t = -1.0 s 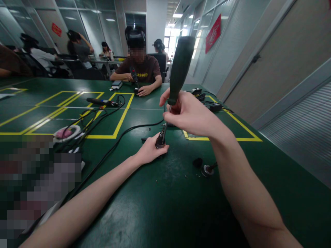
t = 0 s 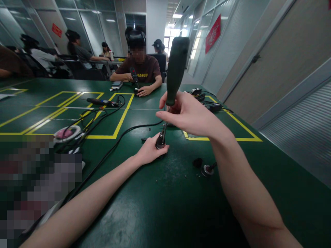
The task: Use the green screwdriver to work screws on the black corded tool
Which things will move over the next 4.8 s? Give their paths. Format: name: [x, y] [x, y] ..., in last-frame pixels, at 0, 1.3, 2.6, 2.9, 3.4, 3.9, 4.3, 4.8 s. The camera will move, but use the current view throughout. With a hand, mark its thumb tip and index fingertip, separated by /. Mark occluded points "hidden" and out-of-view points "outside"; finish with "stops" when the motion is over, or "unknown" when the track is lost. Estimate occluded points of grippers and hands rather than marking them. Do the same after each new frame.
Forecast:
right hand: [158, 118]/[160, 110] [159, 118]/[161, 113] [158, 118]/[160, 115] [164, 121]/[157, 111] [160, 121]/[156, 111] [163, 121]/[157, 110] [163, 118]/[157, 108] [161, 117]/[159, 108]

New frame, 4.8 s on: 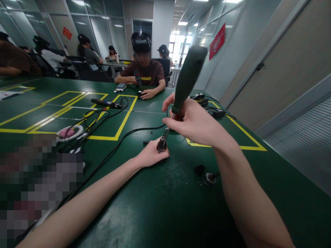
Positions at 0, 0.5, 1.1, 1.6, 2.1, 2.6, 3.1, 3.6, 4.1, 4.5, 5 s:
green-handled screwdriver: [182, 95] [177, 92] [172, 92] [175, 91] [174, 95] [171, 93] [180, 95] [179, 94] stops
left hand: [168, 154]/[165, 151] [168, 152]/[166, 151] [169, 150]/[165, 143] [166, 150]/[163, 146] stops
right hand: [165, 122]/[163, 113] [165, 122]/[162, 115] [161, 123]/[162, 116] [158, 113]/[161, 111] [156, 120]/[159, 93] [157, 115]/[159, 102] [166, 118]/[160, 107] [170, 124]/[163, 114] [167, 125]/[163, 114] [168, 126]/[161, 115] [168, 127]/[161, 116]

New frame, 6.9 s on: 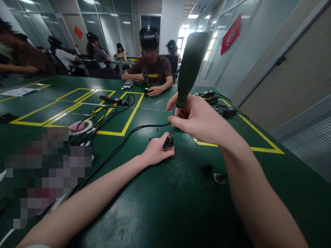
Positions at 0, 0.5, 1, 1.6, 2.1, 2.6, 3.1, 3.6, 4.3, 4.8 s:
green-handled screwdriver: [184, 88] [188, 89] [197, 92] [188, 89] [186, 88] [182, 86] [189, 89] [187, 87] [184, 88] [187, 89]
right hand: [170, 121]/[168, 113] [173, 122]/[169, 114] [168, 120]/[171, 115] [170, 120]/[170, 112] [172, 120]/[171, 109] [173, 117]/[170, 106] [168, 115]/[169, 111] [172, 117]/[170, 109] [169, 120]/[169, 112] [168, 119]/[169, 114]

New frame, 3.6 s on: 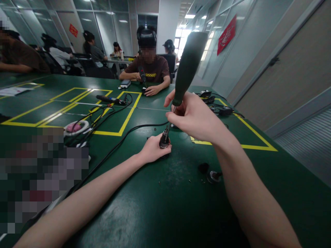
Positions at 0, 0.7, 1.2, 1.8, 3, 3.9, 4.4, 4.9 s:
green-handled screwdriver: [182, 87] [179, 88] [182, 88] [190, 90] [183, 89] stops
right hand: [168, 117]/[165, 108] [165, 119]/[165, 111] [163, 118]/[164, 114] [160, 117]/[166, 116] [169, 120]/[164, 113] stops

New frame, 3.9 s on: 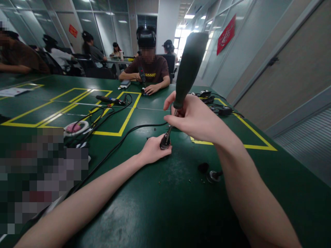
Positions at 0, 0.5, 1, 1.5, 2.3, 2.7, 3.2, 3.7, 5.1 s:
green-handled screwdriver: [183, 88] [183, 88] [183, 88] [182, 88] [190, 90] [182, 88] [180, 88] [186, 88] [186, 88]
right hand: [168, 120]/[164, 112] [168, 119]/[165, 111] [169, 121]/[165, 114] [169, 122]/[164, 114] [158, 117]/[166, 117] [167, 121]/[166, 116] stops

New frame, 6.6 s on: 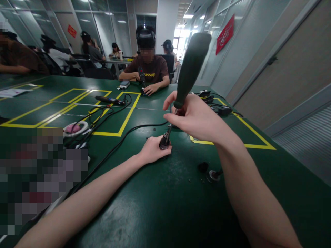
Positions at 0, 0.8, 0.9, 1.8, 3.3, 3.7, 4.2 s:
green-handled screwdriver: [184, 88] [181, 87] [182, 87] [183, 88] [184, 89] [194, 91] [192, 90]
right hand: [166, 119]/[164, 112] [163, 114]/[166, 109] [168, 115]/[166, 108] [170, 119]/[166, 106] [165, 114]/[165, 111] [163, 113]/[168, 113] [161, 108]/[170, 112]

